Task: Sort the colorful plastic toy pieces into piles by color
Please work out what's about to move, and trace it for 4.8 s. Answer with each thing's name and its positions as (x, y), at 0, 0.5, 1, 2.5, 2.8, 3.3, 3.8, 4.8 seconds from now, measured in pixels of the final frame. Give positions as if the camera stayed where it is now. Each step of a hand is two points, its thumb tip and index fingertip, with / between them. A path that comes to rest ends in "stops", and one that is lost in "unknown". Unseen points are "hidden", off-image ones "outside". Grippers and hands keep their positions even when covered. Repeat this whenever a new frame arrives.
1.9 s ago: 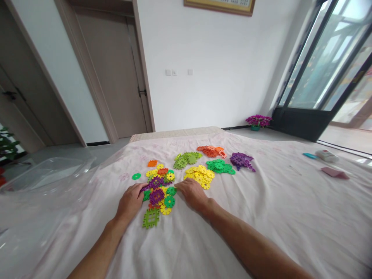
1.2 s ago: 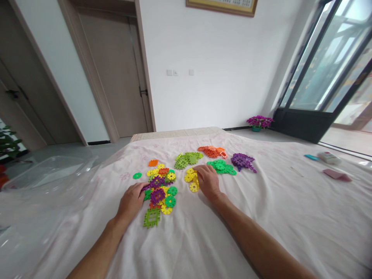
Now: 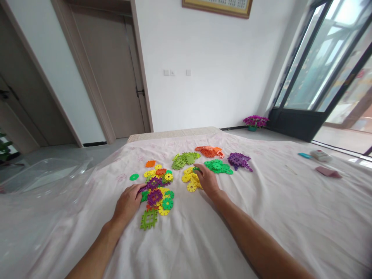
green flower disc: (196, 170) (222, 164) hidden hidden hidden hidden hidden hidden
green flower disc: (170, 195) (170, 195) (170, 195) (173, 195) (175, 191) (220, 166) hidden hidden
right hand: (197, 171)/(193, 166) (223, 166)/(220, 160) (214, 172)/(208, 168) (172, 202)/(173, 195) (178, 186)/(181, 191) (219, 163)/(215, 167) (191, 176)/(188, 174) (170, 208)/(167, 196)

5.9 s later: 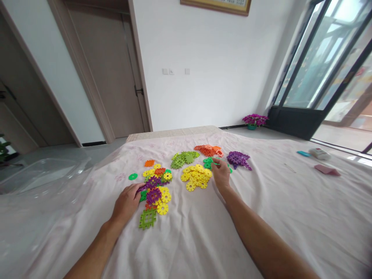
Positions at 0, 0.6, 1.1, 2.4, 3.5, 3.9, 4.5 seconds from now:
yellow flower disc: (163, 208) (163, 208) (163, 208) (163, 208) (188, 179) (192, 175) hidden
right hand: (212, 164)/(213, 160) (168, 202)/(166, 191) (168, 203)/(167, 193) (172, 196)/(169, 195) (185, 177)/(183, 177) (192, 175)/(187, 172) (164, 200)/(155, 192)

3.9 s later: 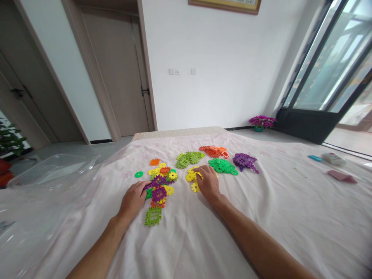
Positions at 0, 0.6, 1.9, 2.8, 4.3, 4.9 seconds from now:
purple toothed piece: (159, 194) (159, 194) (251, 168) stops
orange square frame: hidden hidden (162, 194) (162, 194) (206, 162) (213, 155)
right hand: (198, 175)/(193, 172) (169, 199)/(161, 190) (247, 164)/(245, 164) (216, 165)/(213, 161) (210, 161)/(210, 163) (210, 158)/(210, 154)

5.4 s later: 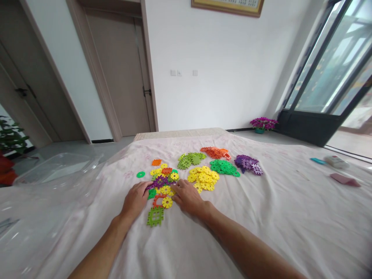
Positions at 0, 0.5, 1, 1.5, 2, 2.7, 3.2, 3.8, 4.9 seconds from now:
yellow flower disc: (171, 191) (184, 184) (196, 177) hidden hidden hidden hidden hidden hidden
yellow flower disc: (167, 202) (167, 202) (167, 202) (167, 202) (167, 204) (172, 198) (198, 173) hidden hidden
orange square frame: (159, 201) (159, 201) (159, 201) (159, 201) (159, 201) (159, 201) (159, 201) (160, 202) (179, 187)
right hand: (174, 197)/(172, 191) (174, 192)/(176, 195) (195, 175)/(193, 175) (189, 183)/(185, 183) (166, 213)/(164, 200) (175, 196)/(174, 199) (198, 174)/(195, 173) (171, 209)/(164, 203) (183, 184)/(183, 187)

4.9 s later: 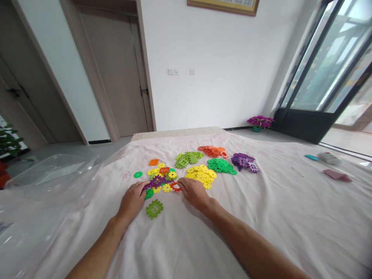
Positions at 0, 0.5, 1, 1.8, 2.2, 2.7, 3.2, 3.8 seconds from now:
orange square frame: (176, 187) (206, 159) (220, 154) (213, 151) hidden hidden hidden hidden
lime square frame: (154, 208) (154, 208) (154, 208) (154, 208) (154, 208) (149, 207) (163, 189) (185, 163)
right hand: (180, 183)/(180, 186) (210, 159)/(211, 162) (219, 155)/(216, 154) (213, 153)/(214, 157) (196, 157)/(193, 157) (155, 218)/(155, 204) (169, 192)/(170, 198) (186, 168)/(185, 164)

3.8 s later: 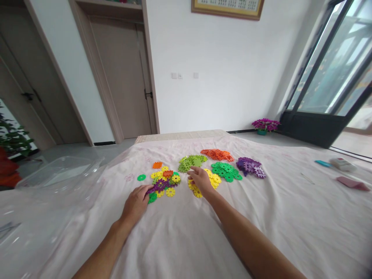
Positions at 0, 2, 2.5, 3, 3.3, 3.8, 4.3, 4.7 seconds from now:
purple toothed piece: (152, 190) (242, 166) hidden hidden hidden hidden hidden hidden
solid orange square piece: (158, 165) (158, 165) (158, 165) (159, 166) (164, 173) (166, 179) (164, 183) (161, 187)
bunch of mixed-color toy pieces: (163, 181) (163, 181) (163, 181) (163, 184) (161, 195) (158, 199) (161, 200) (156, 200)
left hand: (147, 195)/(154, 187) (156, 197)/(162, 193) (151, 178)/(147, 171) (169, 172)/(168, 168) (167, 183)/(169, 180) (163, 175)/(165, 174) (178, 186)/(180, 181) (150, 181)/(154, 178)
right hand: (189, 172)/(189, 168) (238, 164)/(240, 165) (174, 193)/(171, 182) (172, 194)/(174, 178) (171, 196)/(171, 183) (172, 191)/(172, 180) (184, 182)/(180, 174) (174, 194)/(172, 185)

